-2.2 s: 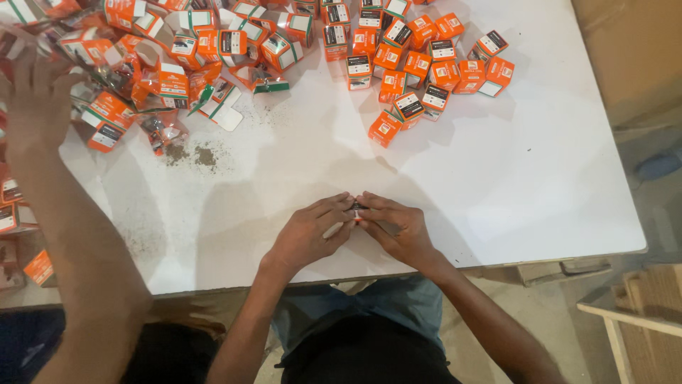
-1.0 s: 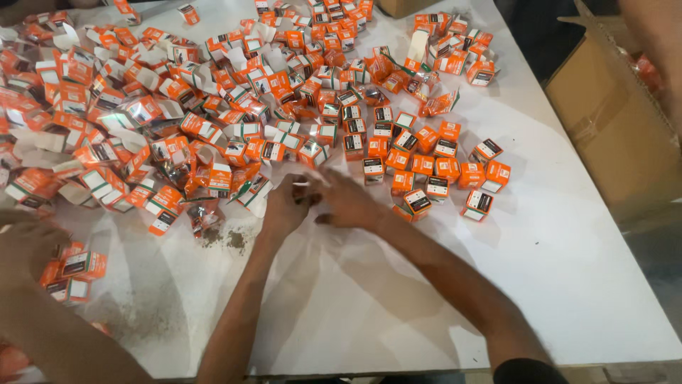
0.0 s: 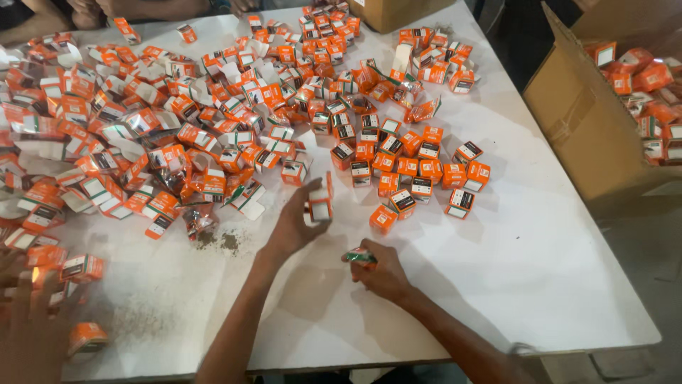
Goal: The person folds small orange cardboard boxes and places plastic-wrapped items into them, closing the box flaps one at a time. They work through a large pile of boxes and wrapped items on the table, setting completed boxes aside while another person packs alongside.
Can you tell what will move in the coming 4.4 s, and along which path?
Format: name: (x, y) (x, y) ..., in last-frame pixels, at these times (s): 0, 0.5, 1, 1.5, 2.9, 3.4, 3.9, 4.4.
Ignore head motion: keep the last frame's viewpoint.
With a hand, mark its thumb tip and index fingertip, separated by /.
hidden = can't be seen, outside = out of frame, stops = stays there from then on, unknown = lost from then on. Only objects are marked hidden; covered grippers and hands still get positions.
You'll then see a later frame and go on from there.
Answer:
small orange cardboard box: (319, 203) (332, 241) (349, 288) (359, 292) (366, 291) (366, 289) (362, 295) (362, 294)
orange plastic-wrapped item: (359, 257) (383, 232) (352, 284) (360, 289) (366, 288) hidden hidden hidden
left hand: (328, 224)/(318, 181) (353, 261)/(341, 246) (369, 298)/(351, 245) (372, 303)/(367, 255) (372, 299)/(360, 278) (364, 312)/(374, 291) (362, 318)/(360, 303) (358, 323)/(361, 311)
right hand: (346, 265)/(350, 254) (393, 247)/(395, 213) (371, 294)/(366, 267) (368, 316)/(367, 288) (383, 313)/(389, 291) (376, 312)/(375, 295) (381, 315)/(372, 297) (375, 320)/(368, 305)

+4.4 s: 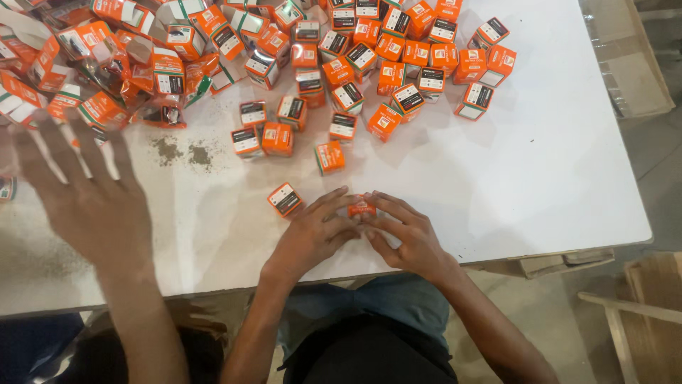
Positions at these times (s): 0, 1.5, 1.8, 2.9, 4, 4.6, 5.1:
small orange cardboard box: (361, 208) (377, 87) (377, 87) (377, 87) hidden hidden hidden
small orange cardboard box: outside outside outside outside (330, 193) (379, 211) (378, 221)
orange plastic-wrapped item: hidden hidden hidden hidden (351, 78) (390, 214) (382, 213)
left hand: (352, 233)/(356, 223) (375, 145)/(323, 82) (367, 155)/(331, 107) (375, 136)/(357, 112) (338, 197)/(325, 165) (378, 228)/(368, 190) (378, 236)/(373, 197)
right hand: (371, 230)/(363, 216) outside outside outside (358, 76)/(344, 45) (376, 257)/(381, 197) (379, 219)/(378, 208)

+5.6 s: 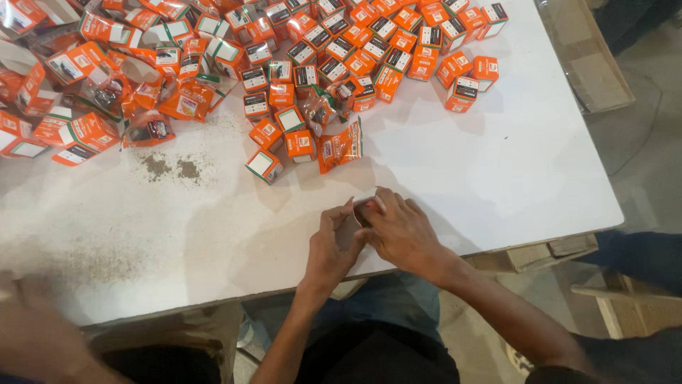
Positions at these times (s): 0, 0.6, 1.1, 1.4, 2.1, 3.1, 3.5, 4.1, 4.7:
small orange cardboard box: (365, 212) (363, 208) (367, 210) (363, 208) (359, 205) (414, 101) stops
orange plastic-wrapped item: (340, 146) (340, 146) (340, 146) (340, 146) (340, 146) (387, 243) (419, 225) (413, 215) (358, 241)
small orange cardboard box: hidden hidden hidden hidden hidden (178, 55) (310, 197) (350, 231) (361, 240)
left hand: (366, 233)/(348, 203) (360, 230)/(359, 200) (357, 235)/(352, 223) (352, 242)/(356, 229) (351, 248)/(351, 236) (180, 43)/(174, 33) (306, 191)/(314, 180) (358, 255)/(360, 219) (372, 262)/(354, 200)
right hand: (362, 235)/(365, 212) (375, 233)/(365, 208) (370, 234)/(380, 234) (366, 237)/(362, 222) (360, 240)/(361, 230) (394, 233)/(391, 246) (447, 200)/(421, 218) (411, 220)/(415, 193) (367, 271)/(365, 216)

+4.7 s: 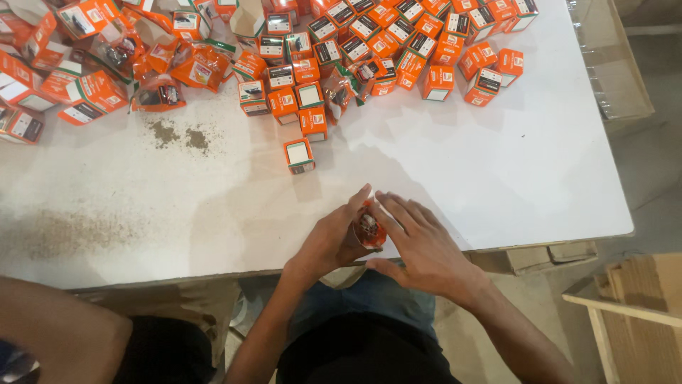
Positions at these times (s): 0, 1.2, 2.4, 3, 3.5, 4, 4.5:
small orange cardboard box: (368, 228) (361, 212) (358, 211) (360, 218) (361, 215) (355, 212) (375, 106)
left hand: (376, 251)/(365, 187) (370, 237)/(340, 193) (361, 230)/(355, 217) (353, 236)/(363, 220) (352, 234)/(352, 224) (355, 230)/(353, 215) (325, 230)/(278, 180)
right hand: (371, 260)/(374, 203) (363, 258)/(363, 211) (362, 236)/(359, 215) (368, 235)/(366, 213) (369, 228)/(366, 221) (367, 226)/(364, 220) (349, 231)/(358, 175)

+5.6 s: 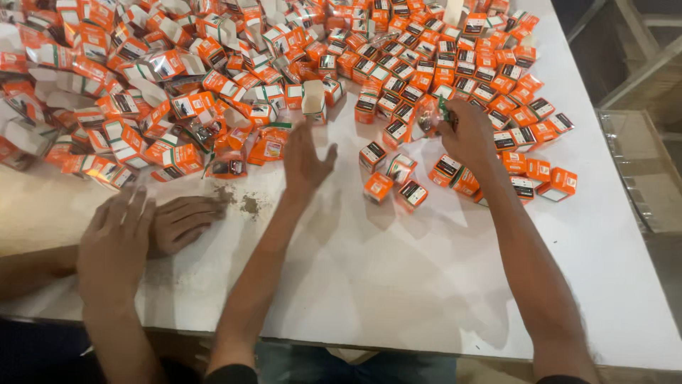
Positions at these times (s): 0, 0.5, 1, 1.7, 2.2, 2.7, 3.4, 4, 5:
small orange cardboard box: (313, 101) (299, 131) (394, 293) (391, 299) (392, 300) (394, 298) (388, 302) (389, 302) (394, 296)
orange plastic-wrapped item: (440, 111) (348, 212) (426, 293) (405, 297) (441, 303) (398, 297) (391, 304) (389, 299) hidden
orange plastic-wrapped item: (427, 117) (330, 265) stops
left hand: (337, 146)/(313, 112) (319, 140)/(313, 137) (411, 319)/(378, 238) (407, 324)/(390, 255) (407, 325)/(391, 257) (407, 326)/(394, 261) (405, 325)/(388, 264) (398, 318)/(389, 263) (380, 314)/(388, 288)
right hand: (430, 119)/(442, 114) (354, 219)/(358, 205) (437, 300)/(450, 283) (401, 319)/(407, 294) (442, 318)/(449, 294) (410, 309)/(408, 296) (403, 318)/(401, 301) (394, 317)/(392, 299) (396, 325)/(397, 292)

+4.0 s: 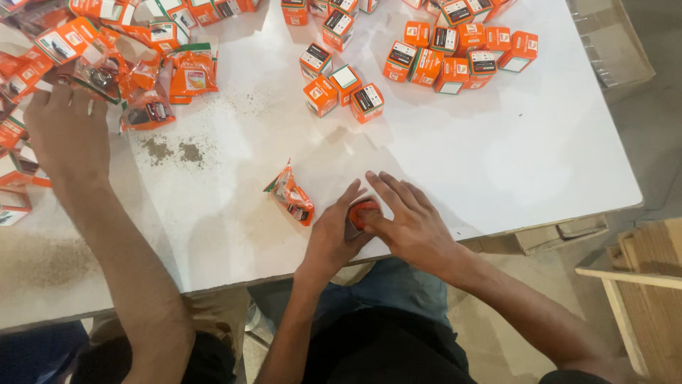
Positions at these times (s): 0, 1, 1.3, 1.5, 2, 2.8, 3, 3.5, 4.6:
small orange cardboard box: (362, 215) (367, 210) (367, 218) (367, 215) (363, 217) (392, 163) stops
orange plastic-wrapped item: (291, 194) (291, 194) (291, 194) (291, 194) (291, 194) (349, 199) (338, 181) (359, 192) (343, 221)
small orange cardboard box: hidden hidden hidden hidden hidden (162, 10) (162, 10) (167, 15) (201, 180)
left hand: (376, 230)/(356, 178) (358, 231)/(360, 204) (356, 225)/(356, 220) (359, 231)/(364, 220) (361, 233)/(357, 216) (329, 205)/(325, 193) (245, 140)/(239, 131) (183, 33)/(151, 17) (218, 166)/(183, 180)
right hand: (371, 230)/(365, 213) (375, 237)/(370, 206) (381, 227)/(381, 224) (380, 237)/(392, 224) (371, 230)/(368, 218) (327, 219)/(320, 180) (336, 209)/(335, 178) (358, 200)/(347, 190) (364, 213)/(348, 188)

